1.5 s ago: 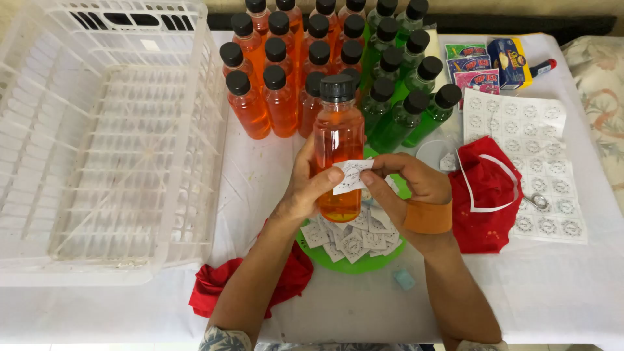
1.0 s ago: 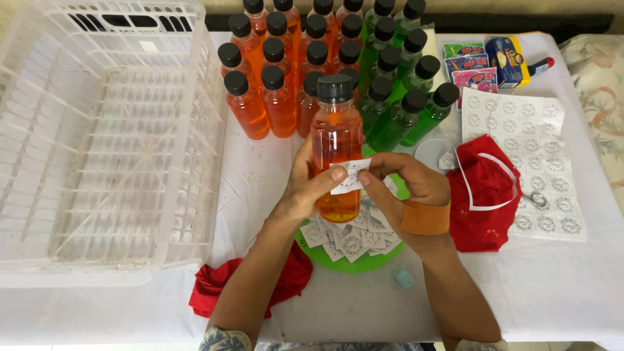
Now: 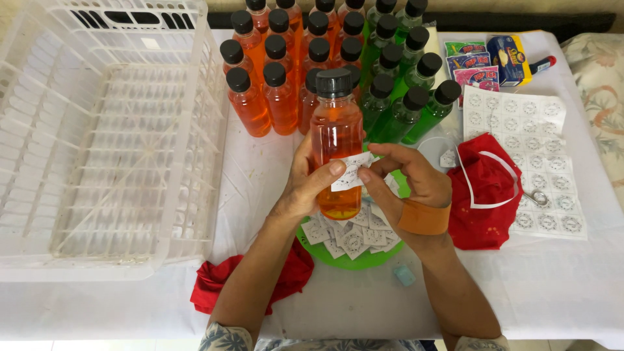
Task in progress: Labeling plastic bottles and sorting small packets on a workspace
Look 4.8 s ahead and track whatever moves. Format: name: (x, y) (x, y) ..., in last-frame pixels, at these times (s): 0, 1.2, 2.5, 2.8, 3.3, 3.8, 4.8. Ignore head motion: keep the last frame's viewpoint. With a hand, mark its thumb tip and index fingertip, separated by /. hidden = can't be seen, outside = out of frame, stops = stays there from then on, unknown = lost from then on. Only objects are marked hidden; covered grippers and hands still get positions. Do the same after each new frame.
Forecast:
orange drink bottle with black cap: (337, 148) (337, 150) (335, 152) (341, 152) (361, 161) (355, 161) (348, 156)
white square printed label: (351, 172) (347, 176) (342, 178) (351, 176) (367, 190) (360, 190) (355, 180)
left hand: (346, 168)/(350, 123) (345, 167)/(351, 129) (332, 160)/(351, 132) (333, 155)/(349, 111) (338, 159)/(368, 125) (359, 179)/(368, 137) (334, 161)/(355, 120)
right hand: (364, 172)/(375, 143) (358, 174)/(380, 139) (345, 196)/(372, 126) (337, 197)/(372, 129) (347, 189)/(376, 132) (378, 168)/(374, 131) (339, 206)/(362, 133)

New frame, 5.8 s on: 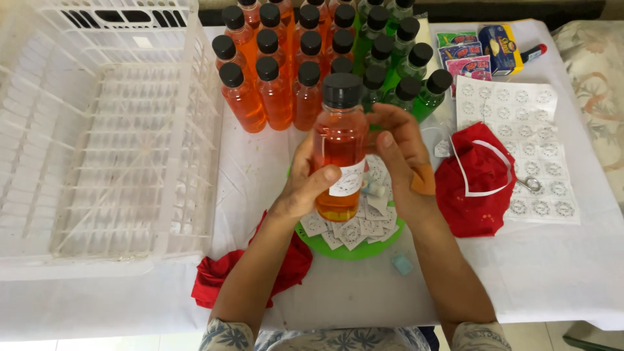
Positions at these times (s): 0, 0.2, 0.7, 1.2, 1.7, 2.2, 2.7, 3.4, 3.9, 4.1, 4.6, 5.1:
orange drink bottle with black cap: (340, 151) (318, 142) (266, 139) (274, 138) (275, 139) (291, 140) (303, 136) (309, 142) (319, 143) (333, 153) (338, 159) (341, 149)
white square printed label: (346, 179) (327, 169) (283, 169) (290, 168) (293, 169) (306, 172) (316, 161) (327, 179) (329, 178) (340, 185) (344, 192) hidden
red wiping cloth: (475, 182) (475, 182) (475, 182) (475, 182) (470, 186) (467, 188) (516, 154) (335, 106) (359, 123) (369, 113) (378, 109) (378, 113)
thin white paper strip: (503, 157) (503, 157) (502, 152) (520, 87) (504, 113) stops
left hand: (346, 172)/(355, 118) (316, 159)/(334, 120) (259, 159)/(279, 107) (269, 158)/(284, 94) (272, 160)/(287, 95) (290, 162)/(308, 114) (298, 148)/(320, 109) (321, 151)/(324, 115) (321, 151)/(334, 104) (342, 154)/(347, 112) (337, 165)/(356, 123) (314, 147)/(337, 102)
right hand: (388, 136)/(379, 107) (411, 119)/(425, 84) (457, 180)/(479, 165) (502, 91)/(521, 74) (488, 189)/(514, 167) (490, 173)/(492, 165) (558, 148)/(560, 148) (340, 160)/(338, 118) (363, 160)/(371, 116) (366, 152)/(380, 106) (365, 154)/(388, 108) (337, 182)/(373, 132)

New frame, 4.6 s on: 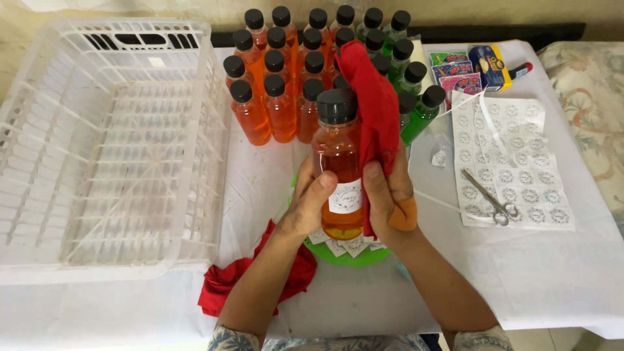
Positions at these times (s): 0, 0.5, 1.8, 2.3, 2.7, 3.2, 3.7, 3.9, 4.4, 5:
orange drink bottle with black cap: (339, 166) (342, 157) (360, 174) (349, 171) (322, 156) (351, 172) (339, 156) (349, 143) (343, 164) (337, 164)
white square printed label: (345, 197) hidden (363, 201) (351, 197) (322, 180) (347, 196) (336, 180) (342, 165) hidden hidden
red wiping cloth: (375, 117) (377, 122) (367, 98) (398, 130) (396, 207) (395, 107) (364, 187) (381, 170) (391, 128) (380, 157)
left hand: (339, 171)/(355, 134) (318, 155)/(338, 115) (335, 153)/(367, 128) (323, 153)/(354, 131) (284, 137)/(341, 130) (321, 140)/(352, 118) (303, 134)/(331, 107) (313, 152)/(316, 99) (334, 154)/(333, 116) (328, 148)/(335, 113)
right hand: (365, 161)/(385, 120) (338, 189)/(372, 141) (400, 119)/(401, 67) (396, 166)/(408, 152) (359, 222)/(383, 207) (393, 184)/(390, 153) (336, 210)/(353, 158) (337, 195)/(373, 152) (348, 213)/(354, 201) (319, 226)/(342, 189)

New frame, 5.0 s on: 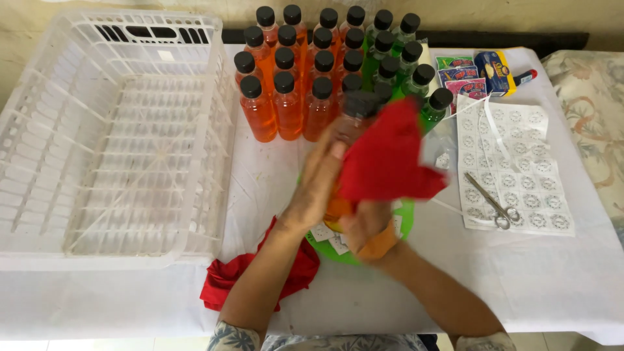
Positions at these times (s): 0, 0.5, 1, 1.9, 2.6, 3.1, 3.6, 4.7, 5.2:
orange drink bottle with black cap: (348, 161) (354, 164) (321, 169) (295, 124) (201, 43) (165, 11) (199, 60) (205, 49) (205, 49)
white square printed label: hidden (335, 188) hidden hidden hidden (169, 24) hidden (206, 68) (206, 68)
red wiping cloth: (390, 156) (391, 151) (346, 222) (457, 169) stops
white plastic basket: (127, 146) (127, 146) (127, 146) (127, 146) (127, 146) (127, 146) (127, 146) (127, 146) (114, 136)
left hand: (341, 145)/(347, 111) (381, 181)/(347, 116) (354, 199)/(306, 134) (302, 149)/(265, 81) unknown
right hand: (326, 224)/(350, 187) (353, 193)/(362, 156) (357, 175)/(332, 192) (462, 176)/(458, 198) (440, 184)/(444, 179) stops

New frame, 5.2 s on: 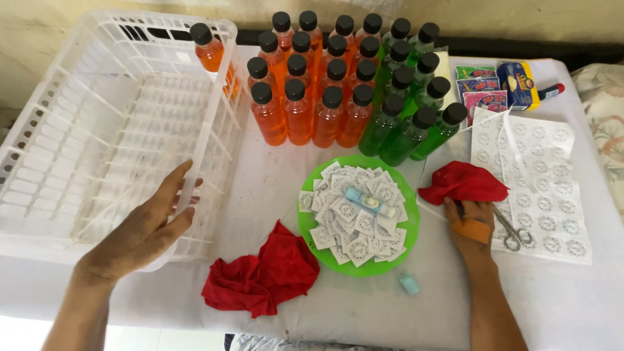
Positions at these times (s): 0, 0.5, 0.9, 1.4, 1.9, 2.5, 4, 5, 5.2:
red wiping cloth: (463, 183) (463, 183) (463, 183) (463, 183) (463, 183) (463, 183) (310, 168) (332, 181) (342, 139)
orange drink bottle with black cap: (328, 118) (328, 118) (328, 118) (328, 118) (326, 122) (340, 184) (285, 156) (301, 170) (317, 175)
left hand: (193, 213)/(190, 163) (216, 199)/(212, 153) (230, 205)/(224, 158) (320, 268)/(337, 254) (293, 297)/(309, 284) (367, 201)/(341, 137) (265, 153)/(280, 111) (286, 145)/(311, 120) (304, 145)/(328, 122)
right hand: (448, 201)/(454, 199) (450, 200)/(457, 189) (448, 203)/(458, 200) (413, 190)/(421, 163) (320, 116)/(324, 88) (334, 174)/(340, 134) (314, 207)/(307, 172) (332, 218)/(324, 196) (340, 185)/(335, 142)

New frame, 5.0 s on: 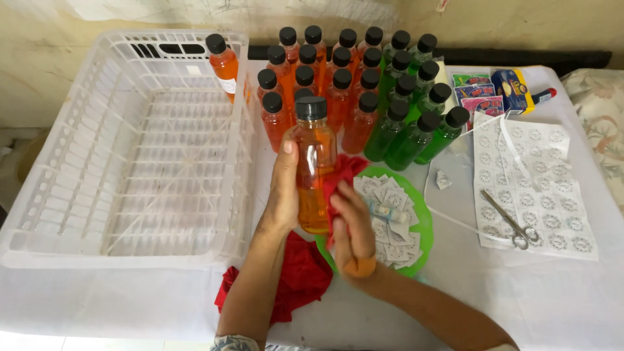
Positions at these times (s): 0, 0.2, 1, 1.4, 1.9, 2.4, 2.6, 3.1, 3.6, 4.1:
red wiping cloth: (341, 180) (352, 138) (327, 150) (345, 122) (347, 121) (345, 204) (366, 197) (396, 153) (350, 210) (483, 179)
orange drink bottle with black cap: (314, 168) (330, 172) (312, 164) (341, 185) (340, 183) (326, 175) (348, 172) (367, 186) (317, 168) (300, 142)
left hand: (302, 144)/(321, 121) (319, 143)/(338, 122) (295, 135)/(332, 130) (332, 152)/(351, 146) (328, 130)/(355, 141) (312, 145)/(334, 124) (334, 150)/(334, 116) (361, 181)/(378, 147) (321, 193)/(302, 134) (310, 156)/(279, 117)
right hand: (345, 215)/(336, 193) (353, 180)/(348, 139) (320, 193)/(308, 162) (360, 155)/(354, 110) (353, 158)/(348, 119) (330, 213)/(331, 179) (352, 197)/(345, 162) (394, 163)/(410, 101) (349, 204)/(344, 180) (497, 174)/(496, 171)

